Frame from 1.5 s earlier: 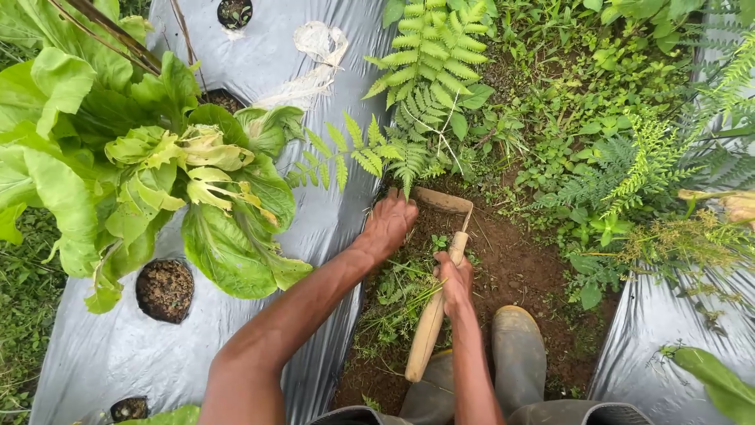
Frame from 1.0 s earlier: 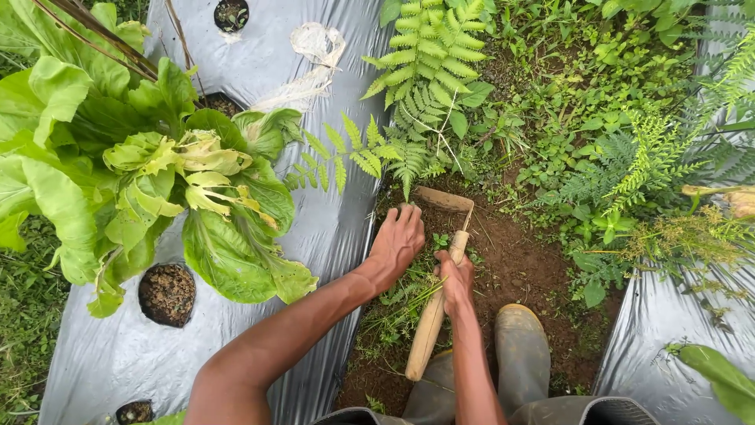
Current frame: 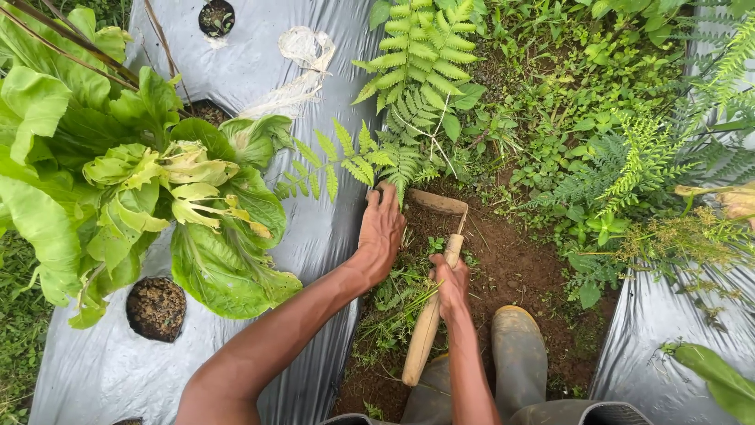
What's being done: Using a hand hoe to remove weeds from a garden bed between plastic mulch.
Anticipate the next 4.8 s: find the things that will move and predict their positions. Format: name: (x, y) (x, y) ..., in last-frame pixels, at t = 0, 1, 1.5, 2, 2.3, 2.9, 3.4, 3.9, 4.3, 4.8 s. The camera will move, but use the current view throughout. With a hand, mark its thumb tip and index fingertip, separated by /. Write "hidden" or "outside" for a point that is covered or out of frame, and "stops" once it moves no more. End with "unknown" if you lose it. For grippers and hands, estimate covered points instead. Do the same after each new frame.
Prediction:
left hand: (375, 239)/(390, 217) (400, 259)/(403, 242) (397, 241)/(407, 234) (396, 235)/(401, 242) (408, 232)/(411, 238) (411, 242)/(416, 246) (400, 227)/(409, 230) (405, 245)/(409, 250) (390, 227)/(389, 214) (409, 215)/(398, 232)

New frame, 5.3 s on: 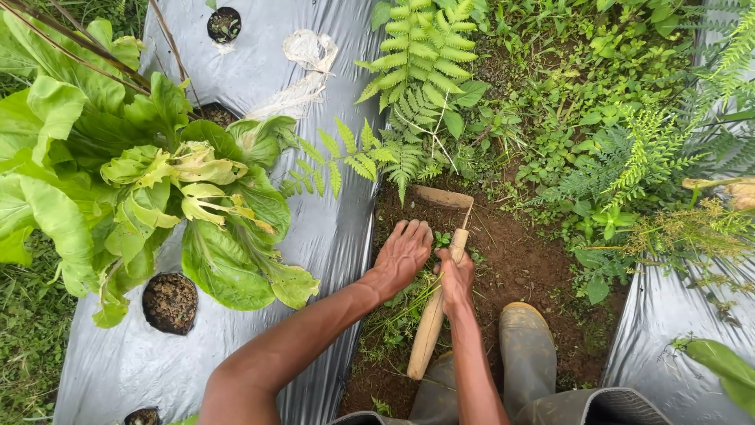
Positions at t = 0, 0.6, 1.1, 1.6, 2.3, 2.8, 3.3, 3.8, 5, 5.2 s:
hand hoe with wooden handle: (453, 256) (456, 257) (461, 258) (457, 254) (495, 267) (587, 292) (597, 309) (645, 294) (633, 283) (642, 289)
clump of yellowish feathery weeds: (690, 234) (690, 234) (690, 234) (690, 234) (690, 234) (690, 234) outside (713, 173) (705, 189) (754, 187)
left hand: (417, 250)/(424, 241) (411, 204)/(413, 200) (415, 235)/(424, 224) (432, 251)/(434, 240) (468, 247)/(464, 249) (680, 247)/(667, 250) (642, 237)/(711, 217) (615, 223)/(615, 215) (613, 213)/(604, 221) (642, 212)/(627, 207)
right hand: (440, 252)/(442, 258) (444, 252)/(447, 256) (448, 251)/(451, 256) (444, 249)/(445, 252) (482, 260)/(483, 266) (578, 284)/(572, 287) (583, 298)/(591, 305) (631, 281)/(631, 287) (623, 270)/(618, 282) (626, 276)/(618, 286)

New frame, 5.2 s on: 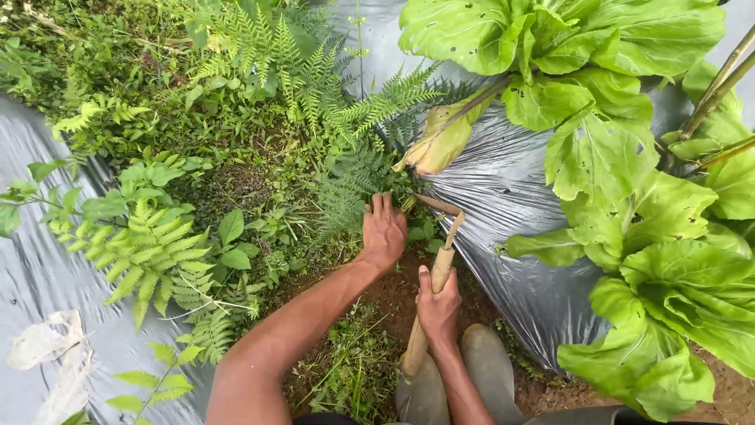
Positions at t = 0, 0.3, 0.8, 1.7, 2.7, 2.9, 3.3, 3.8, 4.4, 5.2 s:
hand hoe with wooden handle: (441, 267) (450, 268) (467, 270) (456, 262) (440, 258) (434, 262) (428, 264) (426, 264) (439, 260) (444, 258)
clump of yellowish feathery weeds: (394, 196) (397, 216) (398, 223) (391, 219) (390, 221) hidden hidden hidden hidden hidden
left hand: (394, 222)/(391, 218) (394, 240)/(395, 232) (401, 243)/(402, 227) (377, 224)/(395, 231) (375, 225)/(377, 219) (375, 227)/(379, 224) (375, 225)/(374, 222) (370, 224)/(385, 218) (375, 228)/(386, 221) (401, 247)/(392, 238)
right hand: (425, 270)/(431, 277) (432, 269)/(437, 283) (441, 268)/(445, 276) (432, 265)/(437, 273) (420, 266)/(431, 261) (420, 272)/(428, 271) (413, 272)/(420, 269) (414, 273)/(422, 270) (421, 267)/(428, 266) (429, 266)/(436, 264)

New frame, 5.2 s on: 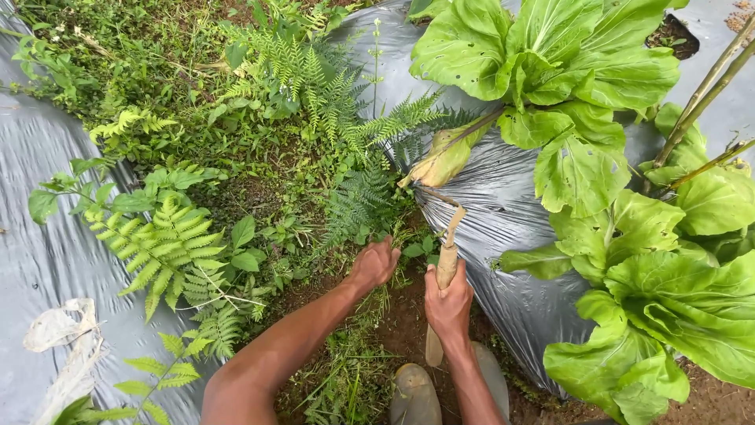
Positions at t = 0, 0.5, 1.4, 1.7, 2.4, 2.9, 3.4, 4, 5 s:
hand hoe with wooden handle: (446, 266) (437, 260) (436, 259) (438, 269) (443, 263) (443, 262) (443, 261) (436, 260) (484, 276)
left hand: (404, 257)/(395, 250) (403, 255)/(391, 244) (400, 262)/(380, 245) (406, 252)/(389, 244) (407, 246)/(392, 249) (401, 248)/(385, 252) (395, 252)/(381, 253) (399, 251)/(385, 252) (424, 243)/(415, 275)
right hand: (431, 272)/(438, 271) (420, 265)/(425, 266) (421, 265)/(426, 268) (422, 276)/(431, 279) (427, 262)/(433, 272) (425, 264)/(430, 273) (426, 261)/(428, 267) (418, 260)/(422, 268) (464, 275)/(465, 285)

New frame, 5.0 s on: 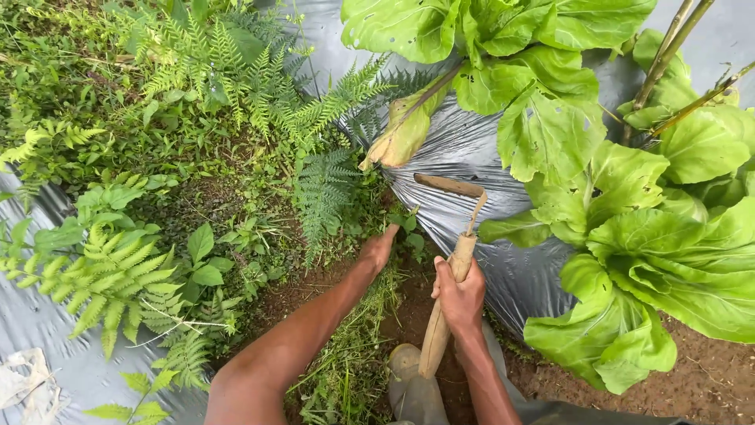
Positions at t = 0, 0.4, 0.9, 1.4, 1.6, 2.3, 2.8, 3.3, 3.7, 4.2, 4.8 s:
hand hoe with wooden handle: (460, 259) (445, 269) (442, 291) (426, 297) (434, 289) (442, 284) (425, 282) (429, 283) (450, 275) (450, 288) (450, 287)
handful of small green weeds: (394, 217) (405, 221) (393, 234) (388, 233) (376, 236) (394, 219) (391, 226) (383, 235) (403, 241) (403, 230) (402, 227)
left hand: (398, 225)/(395, 259) (412, 244)/(401, 257) (394, 248)/(389, 244) (392, 250)/(388, 254) (382, 243)/(377, 251) (406, 230)/(397, 240) (398, 240)/(392, 251) (389, 244)/(384, 259) (421, 245)/(405, 258) (408, 242)/(402, 248) (419, 235)/(413, 256)
right hand: (439, 261)/(441, 271) (426, 273)/(431, 284) (425, 295)/(434, 300) (412, 304)/(422, 300) (418, 295)/(426, 299) (428, 288)/(433, 293) (412, 289)/(420, 293) (415, 290)/(425, 292) (433, 280)/(438, 284) (435, 295)/(442, 302) (434, 291)/(438, 296)

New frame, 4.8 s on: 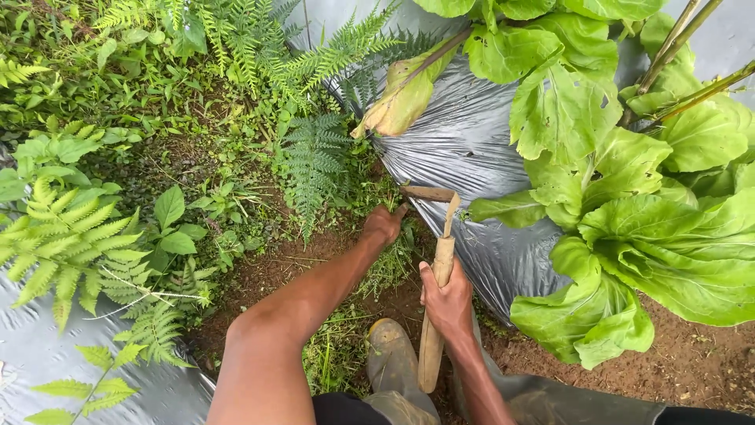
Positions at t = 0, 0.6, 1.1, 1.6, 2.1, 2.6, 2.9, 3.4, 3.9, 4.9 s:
hand hoe with wooden handle: (442, 262) (440, 258) (441, 254) (407, 238) (413, 242) (412, 257) (411, 249) (421, 249) (420, 250) (413, 249)
handful of small green weeds: (389, 201) (390, 199) (389, 200) (340, 212) (361, 202) (371, 198) (372, 196) (352, 211) (385, 230) (344, 199)
left hand: (406, 209)/(398, 231) (406, 206)/(390, 217) (398, 218)/(386, 217) (354, 218)/(341, 230) (394, 212)/(369, 232) (383, 205)/(371, 215) (384, 207)/(369, 215) (357, 236)/(349, 229) (384, 237)/(370, 228) (324, 226)/(340, 224)
right hand: (426, 266)/(429, 271) (423, 262)/(427, 265) (423, 256)/(429, 263) (394, 243)/(401, 248) (398, 247)/(404, 251) (399, 261)/(406, 262) (396, 254)/(402, 258) (407, 253)/(411, 258) (406, 254)/(411, 259) (399, 254)/(404, 259)

